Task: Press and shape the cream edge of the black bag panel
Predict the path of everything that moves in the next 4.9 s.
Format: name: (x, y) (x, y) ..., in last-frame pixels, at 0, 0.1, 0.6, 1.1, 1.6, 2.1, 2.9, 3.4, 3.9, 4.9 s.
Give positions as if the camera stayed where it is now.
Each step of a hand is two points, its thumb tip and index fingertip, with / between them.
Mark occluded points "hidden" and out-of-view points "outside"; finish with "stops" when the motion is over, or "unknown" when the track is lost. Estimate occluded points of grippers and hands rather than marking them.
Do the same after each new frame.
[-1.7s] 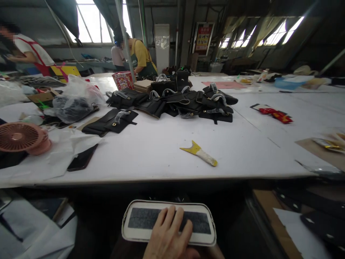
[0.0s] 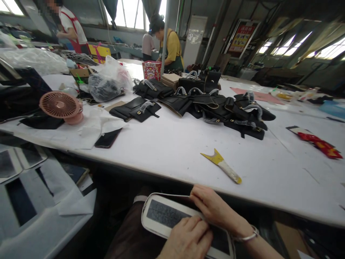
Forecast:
dark bag panel with cream edge: (186, 228) (186, 227) (180, 223) (180, 222) (181, 225) (181, 223) (182, 223) (181, 223) (182, 223) (180, 225)
left hand: (211, 241)/(210, 233) outside/(214, 235) outside/(228, 244) outside/(238, 247) outside/(233, 246) (224, 247)/(229, 248) (225, 254)/(236, 248) (229, 256)/(235, 249) (228, 258)/(232, 249) (222, 256)/outside
right hand: (193, 193)/(198, 204) (206, 183)/(209, 198) (227, 231)/(229, 252) (231, 231)/(241, 254) (233, 233)/(246, 257) (227, 247)/outside (244, 245)/outside (228, 222)/(225, 236) (231, 229)/(224, 237) (241, 254)/(226, 236)

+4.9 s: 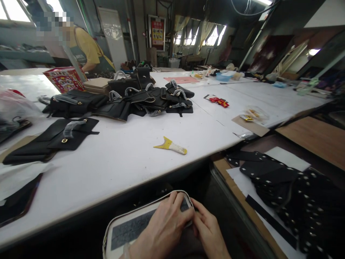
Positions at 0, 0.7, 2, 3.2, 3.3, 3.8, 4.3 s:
left hand: (184, 219)/(190, 215) (181, 193)/(187, 197) (182, 198)/(188, 202) (178, 194)/(187, 191) (175, 192)/(183, 186) (92, 211)/(105, 203) (106, 234)/(127, 223)
right hand: (191, 207)/(188, 199) (189, 210)/(186, 199) (192, 211)/(187, 208) (182, 193)/(180, 188) (181, 194)/(180, 185) (186, 200)/(179, 191) (150, 231)/(143, 221)

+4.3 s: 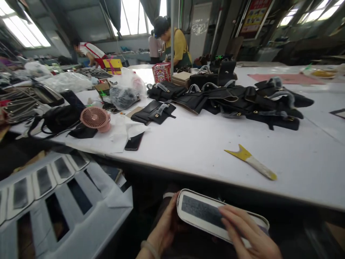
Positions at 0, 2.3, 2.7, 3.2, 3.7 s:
left hand: (175, 196)/(186, 200) (180, 200)/(182, 193) (181, 200)/(183, 192) (183, 199)/(185, 193) (177, 211)/(182, 192)
right hand: (225, 229)/(220, 214) (185, 215)/(186, 205) (186, 216)/(187, 205) (196, 213)/(180, 199) (195, 216)/(176, 204)

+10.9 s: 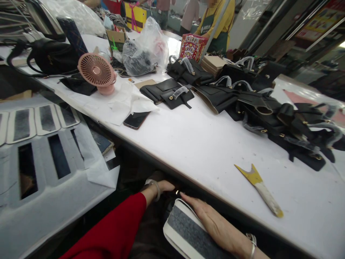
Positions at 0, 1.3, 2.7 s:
dark bag panel with cream edge: (205, 245) (212, 255) (207, 255)
left hand: (182, 183)/(179, 189) (186, 217)/(189, 209) (186, 224)/(186, 204)
right hand: (194, 205)/(184, 196) (193, 211)/(179, 207) (188, 209)/(174, 206)

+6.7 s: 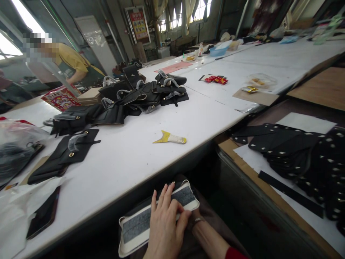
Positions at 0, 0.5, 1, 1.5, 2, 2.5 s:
left hand: (182, 210)/(182, 215) (183, 207)/(182, 215) (183, 205)/(181, 211) (180, 210)/(182, 210) (163, 226)/(168, 229) (162, 229)/(168, 230)

